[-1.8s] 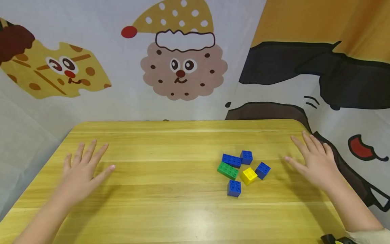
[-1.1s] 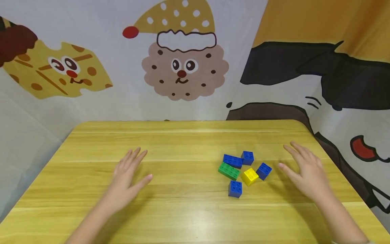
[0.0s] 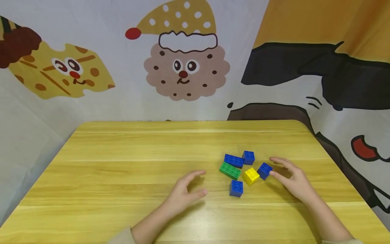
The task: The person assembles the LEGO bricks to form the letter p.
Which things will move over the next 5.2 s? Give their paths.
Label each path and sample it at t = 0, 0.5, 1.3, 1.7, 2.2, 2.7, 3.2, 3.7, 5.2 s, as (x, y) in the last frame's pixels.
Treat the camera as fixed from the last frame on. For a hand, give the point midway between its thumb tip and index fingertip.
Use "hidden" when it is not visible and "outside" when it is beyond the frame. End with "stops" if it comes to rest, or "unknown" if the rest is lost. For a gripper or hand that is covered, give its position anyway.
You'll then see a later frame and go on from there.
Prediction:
blue square brick: (236, 188) (236, 188) (237, 189) (237, 189) (237, 189) (231, 187) (218, 188) (203, 187) (190, 188)
blue square brick: (264, 171) (264, 171) (265, 170) (265, 171) (266, 171) (268, 168) (272, 165) (268, 168) (227, 176)
left hand: (207, 182) (224, 186) (236, 188) (236, 188) (236, 189) (231, 188) (217, 189) (202, 188) (189, 190)
right hand: (272, 166) (270, 169) (267, 170) (266, 171) (267, 172) (272, 169) (275, 166) (270, 169) (228, 177)

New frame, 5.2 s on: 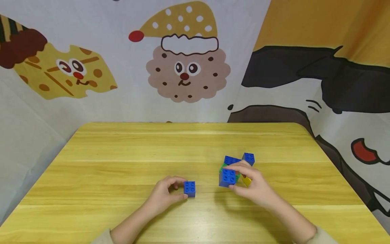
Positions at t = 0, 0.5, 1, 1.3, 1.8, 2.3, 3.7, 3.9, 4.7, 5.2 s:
blue square brick: (227, 178) (213, 176) (199, 179) (194, 181) (190, 182) stops
right hand: (227, 178) (212, 177) (199, 180) (194, 182) (191, 184) (191, 184) (190, 184) (190, 184) (205, 176) (223, 167)

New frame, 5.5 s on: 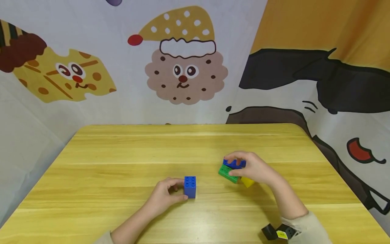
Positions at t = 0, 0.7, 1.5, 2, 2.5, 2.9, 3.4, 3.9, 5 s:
green rectangular brick: (228, 174) (228, 174) (228, 174) (228, 172) (227, 169) (225, 167) (220, 172) (213, 178) (201, 183)
right hand: (228, 167) (232, 172) (229, 176) (230, 172) (227, 168) (225, 167) (220, 171) (212, 175) (200, 181)

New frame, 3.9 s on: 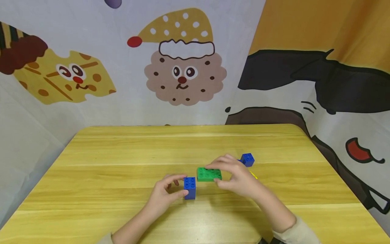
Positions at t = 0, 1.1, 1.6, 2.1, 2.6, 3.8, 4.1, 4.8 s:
green rectangular brick: (209, 175) (198, 180) stops
right hand: (211, 175) (198, 180) (196, 181) (196, 181) (196, 182) (217, 168) (229, 161) (245, 155)

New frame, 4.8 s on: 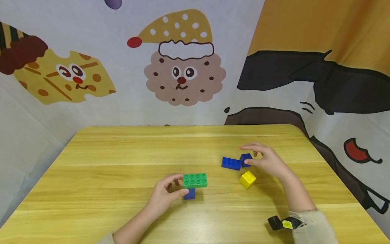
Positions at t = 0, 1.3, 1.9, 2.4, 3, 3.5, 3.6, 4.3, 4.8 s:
blue square brick: (246, 160) (246, 160) (246, 158) (244, 154) (238, 151) (229, 152) (227, 153) (209, 163) (200, 170)
right hand: (244, 155) (248, 158) (249, 156) (247, 153) (242, 150) (234, 151) (231, 153) (212, 164) (202, 171)

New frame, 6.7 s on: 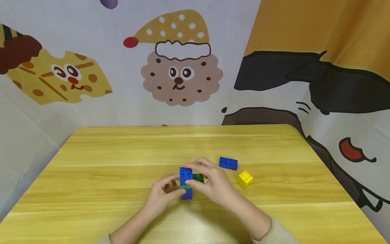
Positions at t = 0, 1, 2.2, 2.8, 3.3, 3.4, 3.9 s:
right hand: (184, 176) (190, 174) (233, 179) (247, 176) stops

